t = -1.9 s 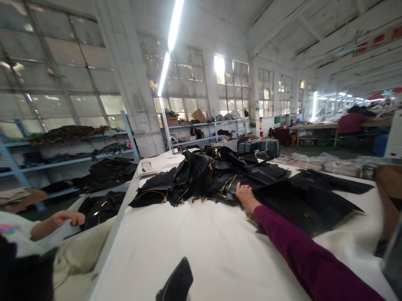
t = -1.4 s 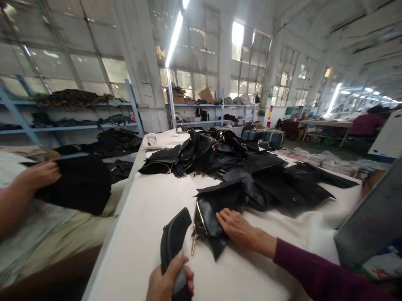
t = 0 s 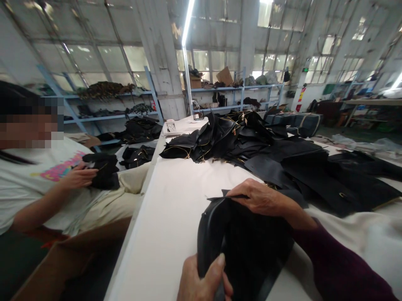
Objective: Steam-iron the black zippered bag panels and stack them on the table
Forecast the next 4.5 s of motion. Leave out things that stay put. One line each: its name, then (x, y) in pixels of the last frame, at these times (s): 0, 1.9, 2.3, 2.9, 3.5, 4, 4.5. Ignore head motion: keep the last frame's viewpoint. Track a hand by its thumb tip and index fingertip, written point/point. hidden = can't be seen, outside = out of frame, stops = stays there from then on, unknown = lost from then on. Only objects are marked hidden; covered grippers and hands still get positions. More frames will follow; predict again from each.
black handheld steam iron: (212, 249) hidden (191, 242) (186, 243) (189, 243) (191, 243) hidden
black zippered bag panel: (251, 244) (233, 185) (241, 203) (237, 221) (256, 229) (241, 227) (238, 175)
right hand: (233, 199)/(234, 207) (224, 179)/(228, 169) (226, 181)/(230, 178) (232, 201)/(228, 197) (252, 188)/(254, 181) (243, 183)/(236, 186) (242, 175)/(228, 168)

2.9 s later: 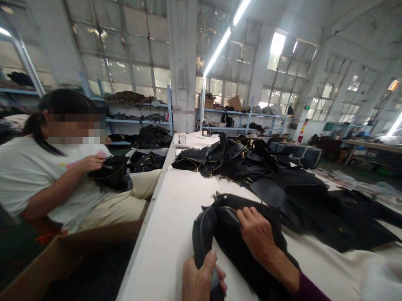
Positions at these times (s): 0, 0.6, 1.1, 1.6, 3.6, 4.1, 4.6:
black handheld steam iron: (204, 249) (207, 249) (211, 249) hidden (220, 263) (223, 266) (226, 268)
black zippered bag panel: (246, 238) (261, 250) (252, 242) (251, 195) (253, 212) stops
left hand: (216, 242)/(220, 266) (218, 244)/(220, 265) (225, 247)/(227, 271) unknown
right hand: (242, 219)/(238, 214) (259, 209)/(262, 204) (255, 203)/(247, 205) (253, 196)/(242, 188) (242, 233)/(236, 226) (244, 229)/(240, 228) (247, 233)/(243, 226)

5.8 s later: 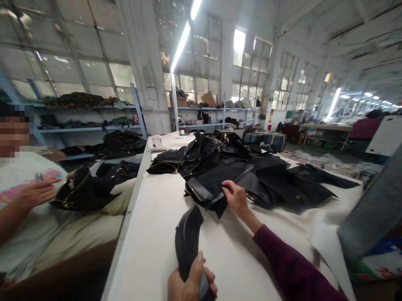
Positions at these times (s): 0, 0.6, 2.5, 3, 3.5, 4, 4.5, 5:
black handheld steam iron: (189, 251) (199, 255) (204, 254) (189, 255) (183, 251) (191, 251) (201, 257) (192, 258)
black zippered bag panel: (217, 184) (210, 189) (192, 210) (205, 215) (205, 216) (232, 231) (242, 254) (259, 261)
left hand: (206, 248)/(206, 265) (209, 246)/(211, 266) (218, 255)/(218, 271) (198, 247)/(206, 268) (193, 239)/(200, 261) (205, 244)/(210, 271) (214, 253)/(216, 272) (203, 251)/(212, 273)
right hand: (223, 189)/(222, 186) (218, 201)/(212, 194) (215, 217)/(213, 213) (229, 223)/(234, 237) (195, 199)/(186, 193) (208, 188)/(210, 194) (218, 207)/(215, 215) (236, 210)/(230, 212)

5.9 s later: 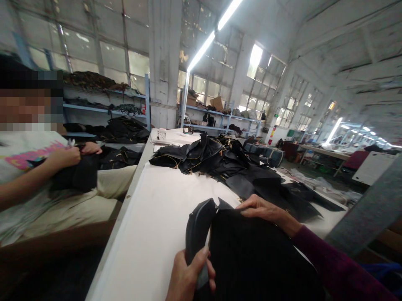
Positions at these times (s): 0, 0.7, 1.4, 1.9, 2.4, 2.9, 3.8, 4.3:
black handheld steam iron: (198, 241) (191, 243) (209, 252) (213, 255) (211, 252) (214, 254) (217, 257) (195, 249)
black zippered bag panel: (258, 258) (222, 214) (223, 215) (218, 218) (218, 217) (216, 219) (216, 219) (219, 227)
left hand: (210, 244)/(210, 258) (206, 244)/(206, 255) (222, 257)/(219, 275) (227, 264)/(225, 291) (226, 262)/(225, 289) (227, 261)/(225, 290) (231, 266)/(227, 297) (209, 247)/(211, 268)
right hand: (243, 215)/(234, 216) (211, 239)/(201, 233) (243, 222)/(241, 223) (237, 227)/(237, 231) (237, 227)/(237, 228) (235, 230)/(234, 235) (236, 233)/(236, 235) (244, 224)/(244, 219)

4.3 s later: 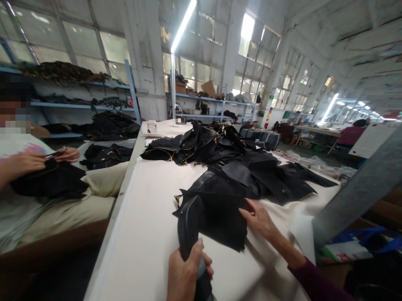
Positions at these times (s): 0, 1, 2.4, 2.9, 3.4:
black handheld steam iron: (190, 238) (189, 239) outside outside hidden
black zippered bag panel: (215, 213) (223, 231) (240, 273) (237, 256) (240, 259)
left hand: (204, 235)/(207, 254) (202, 234)/(205, 252) outside outside outside
right hand: (240, 208)/(240, 204) (215, 205)/(209, 205) (228, 242)/(226, 250) (238, 238)/(235, 223) outside/(203, 291)

